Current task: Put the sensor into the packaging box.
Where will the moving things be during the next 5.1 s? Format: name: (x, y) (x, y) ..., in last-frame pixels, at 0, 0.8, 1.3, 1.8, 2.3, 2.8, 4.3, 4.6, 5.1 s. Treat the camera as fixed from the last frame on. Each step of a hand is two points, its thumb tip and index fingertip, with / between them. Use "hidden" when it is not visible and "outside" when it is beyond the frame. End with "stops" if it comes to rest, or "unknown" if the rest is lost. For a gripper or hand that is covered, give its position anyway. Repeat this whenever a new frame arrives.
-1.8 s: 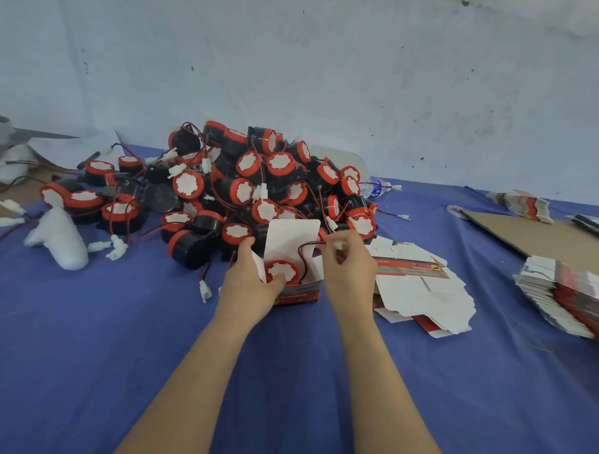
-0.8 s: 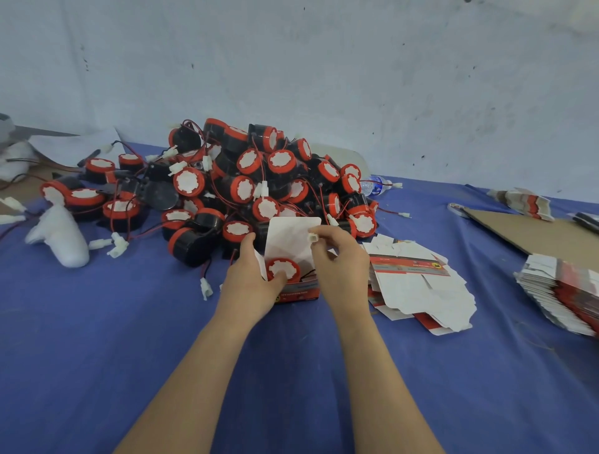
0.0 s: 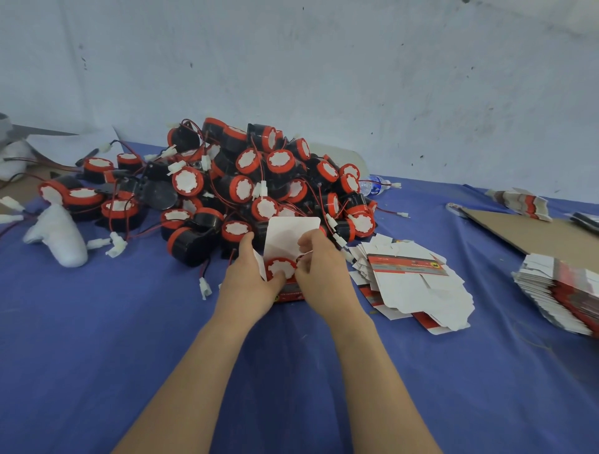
red and white packaging box: (289, 274) (290, 275) (290, 276) (291, 271) (292, 266) (288, 277) (292, 249) (289, 253) (281, 250)
left hand: (283, 268)/(249, 227) (284, 269)/(248, 227) (283, 269)/(249, 225) (281, 267)/(249, 232) (271, 248)/(276, 232) (276, 255)/(283, 256) (290, 252)/(260, 217) (286, 254)/(264, 225) (288, 257)/(257, 225)
right hand: (306, 260)/(298, 242) (315, 258)/(315, 238) (309, 258)/(304, 252) (314, 259)/(317, 242) (306, 263)/(318, 238) (293, 274)/(292, 254) (315, 248)/(309, 232) (314, 246)/(306, 232) (306, 251)/(299, 250)

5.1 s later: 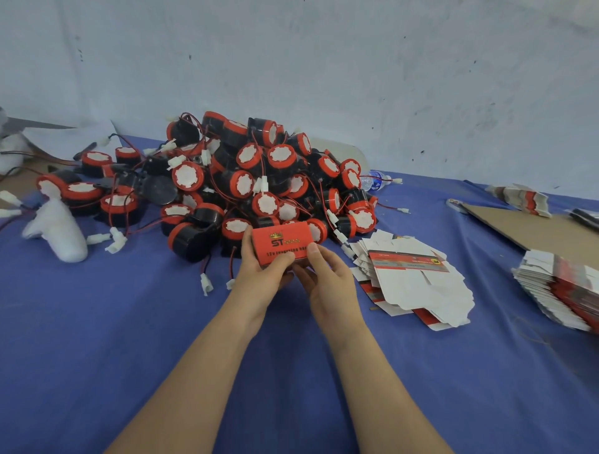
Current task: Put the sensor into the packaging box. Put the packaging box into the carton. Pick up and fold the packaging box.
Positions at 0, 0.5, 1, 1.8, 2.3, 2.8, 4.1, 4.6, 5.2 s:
red and white packaging box: (283, 245) (298, 243) outside hidden hidden hidden hidden hidden hidden
red and white packaging box: (410, 272) (410, 272) (410, 272) (422, 271) (392, 255) (343, 205) (309, 244) (287, 234) (311, 247)
left hand: (290, 253)/(258, 221) (290, 250)/(273, 213) outside (409, 249)/(393, 247) (371, 246)/(364, 245) (349, 183)/(317, 189) (292, 227)/(293, 218) (268, 232)/(269, 199) (293, 243)/(299, 203)
right hand: (308, 247)/(300, 246) (305, 241)/(303, 227) outside (470, 274)/(457, 260) (434, 261)/(436, 262) (376, 214)/(396, 186) (330, 229)/(311, 229) (315, 232)/(302, 216) (327, 232)/(312, 233)

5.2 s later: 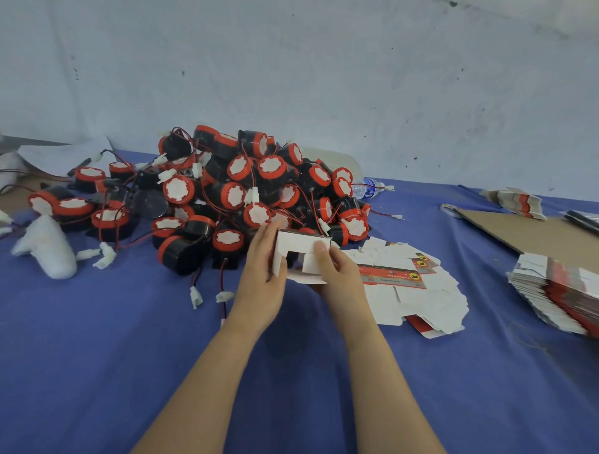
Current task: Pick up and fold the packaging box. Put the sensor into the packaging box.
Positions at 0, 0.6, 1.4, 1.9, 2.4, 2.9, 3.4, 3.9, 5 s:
red and white packaging box: (301, 256) (295, 257) (281, 244) (277, 238) (304, 232) (271, 263) (248, 255) (271, 263) (272, 278)
left hand: (282, 253)/(285, 214) (284, 252)/(282, 228) (275, 239)/(250, 208) (255, 236)/(248, 218) (259, 225)/(285, 232) (260, 249)/(258, 241) (203, 228)/(204, 225) (251, 242)/(264, 240) (243, 251)/(259, 259)
right hand: (316, 241)/(301, 243) (307, 252)/(303, 239) (288, 242)/(295, 222) (298, 236)/(305, 228) (278, 253)/(276, 262) (275, 282)/(261, 282) (260, 258)/(279, 232) (311, 237)/(336, 226) (292, 253)/(279, 210)

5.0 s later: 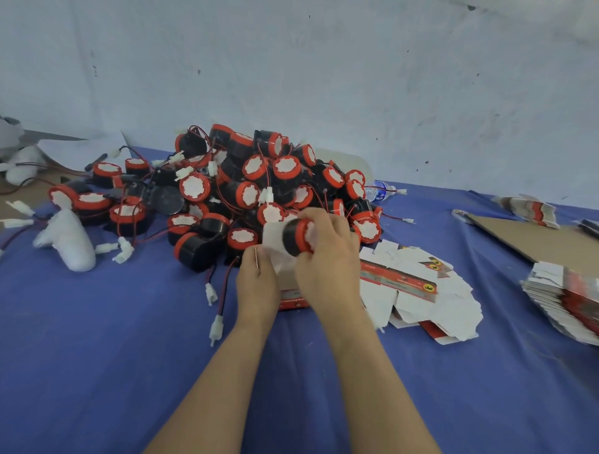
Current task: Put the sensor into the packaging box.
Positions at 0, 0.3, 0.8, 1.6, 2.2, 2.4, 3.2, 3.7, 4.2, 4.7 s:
red and white packaging box: (286, 278) (290, 282) (300, 276) (298, 274) (301, 275) (300, 275) (304, 277) (304, 277) (305, 275) (300, 270)
red and black wired sensor: (299, 237) (293, 256) (299, 276) (294, 273) (293, 274) (293, 274) (295, 274) (295, 274) (297, 274) hidden
left hand: (259, 250)/(275, 258) (262, 245)/(280, 247) (302, 265)/(286, 255) (292, 265)/(279, 252) (291, 265)/(282, 248) (292, 266)/(281, 250) (292, 269)/(278, 249) (291, 268)/(277, 252) (295, 267)/(281, 255) (296, 270)/(279, 255)
right hand: (308, 254)/(297, 211) (302, 264)/(278, 235) (328, 255)/(313, 250) (317, 273)/(308, 270) (323, 234)/(314, 227) (328, 248)/(321, 256) (332, 254)/(324, 264) (312, 276)/(320, 274) (321, 239)/(325, 267) (316, 266)/(316, 262)

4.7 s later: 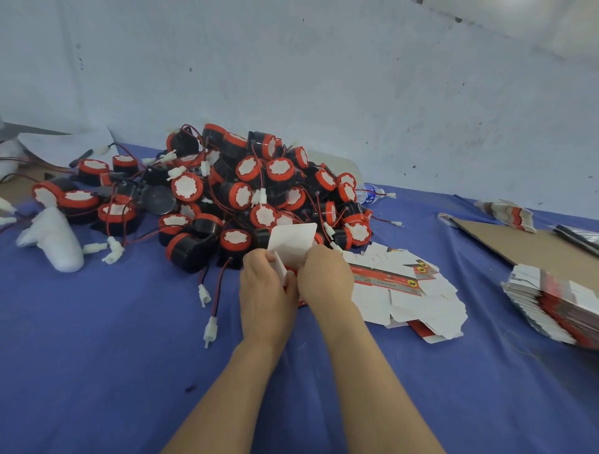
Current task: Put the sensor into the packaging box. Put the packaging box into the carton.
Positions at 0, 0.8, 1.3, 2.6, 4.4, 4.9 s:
red and white packaging box: (293, 271) (297, 274) (297, 272) (299, 277) (302, 262) outside
left hand: (290, 271)/(274, 257) (291, 271)/(272, 256) (282, 270)/(286, 259) (292, 273)/(286, 254) (288, 253)/(283, 237) outside
right hand: (309, 268)/(308, 264) (309, 274)/(301, 275) (301, 271)/(298, 284) (310, 275)/(314, 252) (311, 256)/(315, 249) outside

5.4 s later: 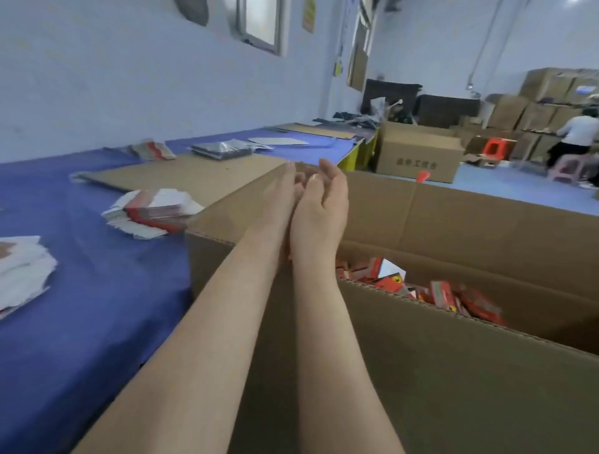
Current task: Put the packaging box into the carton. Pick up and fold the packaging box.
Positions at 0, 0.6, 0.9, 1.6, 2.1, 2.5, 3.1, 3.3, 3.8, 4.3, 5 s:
left hand: (293, 166)/(318, 177) outside outside unknown
right hand: (317, 180)/(317, 159) outside outside outside outside outside outside outside outside outside outside

